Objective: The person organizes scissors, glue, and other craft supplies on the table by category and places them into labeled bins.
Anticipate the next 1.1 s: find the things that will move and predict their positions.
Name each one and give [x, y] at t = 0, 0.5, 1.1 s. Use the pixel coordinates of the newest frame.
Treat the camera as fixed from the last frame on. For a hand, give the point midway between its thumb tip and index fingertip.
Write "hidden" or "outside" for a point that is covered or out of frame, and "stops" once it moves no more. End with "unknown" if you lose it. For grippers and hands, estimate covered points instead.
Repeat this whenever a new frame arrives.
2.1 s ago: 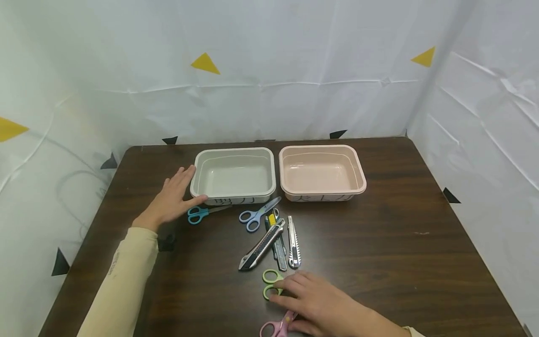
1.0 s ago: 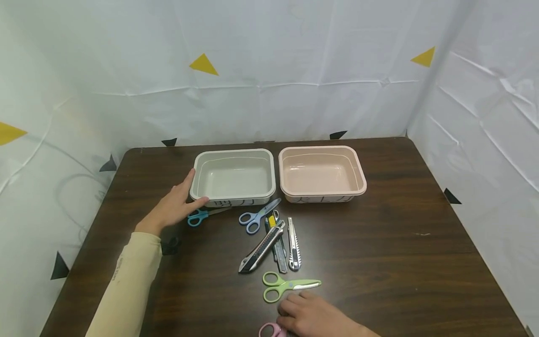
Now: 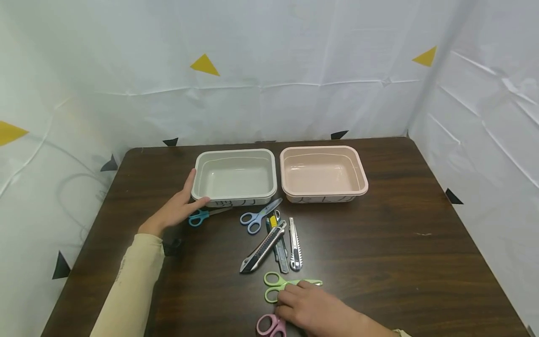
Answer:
pink scissors: [280, 321] [276, 260] [257, 196]
right hand: [284, 306] [285, 249] [263, 193]

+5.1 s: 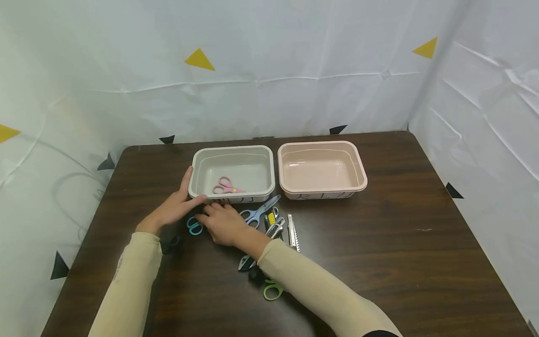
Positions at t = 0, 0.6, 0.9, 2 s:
teal scissors: [201, 223] [207, 235] [213, 247] [212, 278]
right hand: [208, 220] [217, 227] [221, 238] [219, 269]

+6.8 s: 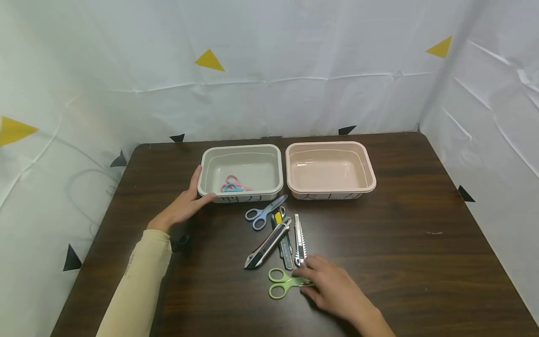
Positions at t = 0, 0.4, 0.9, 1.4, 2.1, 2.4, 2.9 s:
green scissors: [292, 282] [293, 282] [292, 283] [292, 289] [272, 279] [266, 240] [253, 188]
right hand: [297, 276] [298, 277] [298, 277] [299, 281] [277, 270] [272, 234] [262, 187]

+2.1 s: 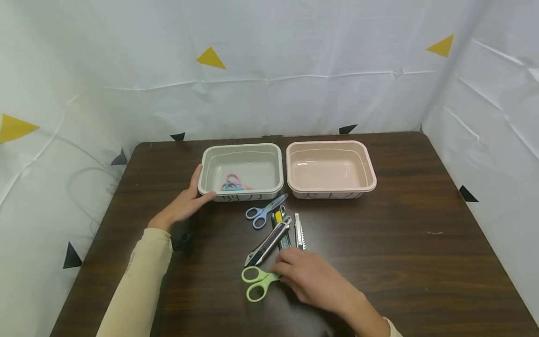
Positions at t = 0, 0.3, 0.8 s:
green scissors: [271, 278] [266, 239] [253, 187]
right hand: [277, 269] [272, 233] [262, 186]

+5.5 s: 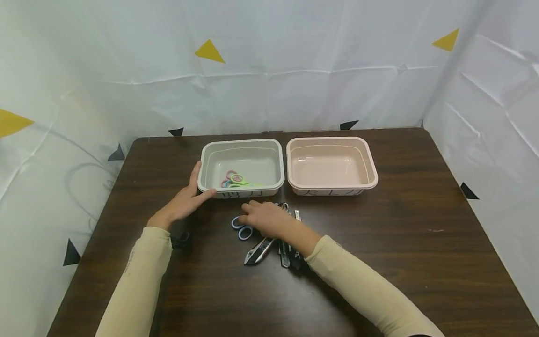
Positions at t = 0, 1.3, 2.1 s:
light blue scissors: [251, 224] [236, 215] [249, 173]
right hand: [252, 220] [241, 210] [247, 172]

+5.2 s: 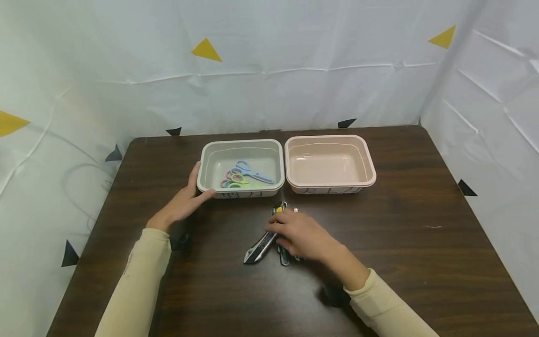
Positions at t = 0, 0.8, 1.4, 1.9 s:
large black and silver utility knife: [268, 239] [267, 239] [267, 241] [288, 207]
right hand: [273, 231] [267, 236] [268, 238] [289, 202]

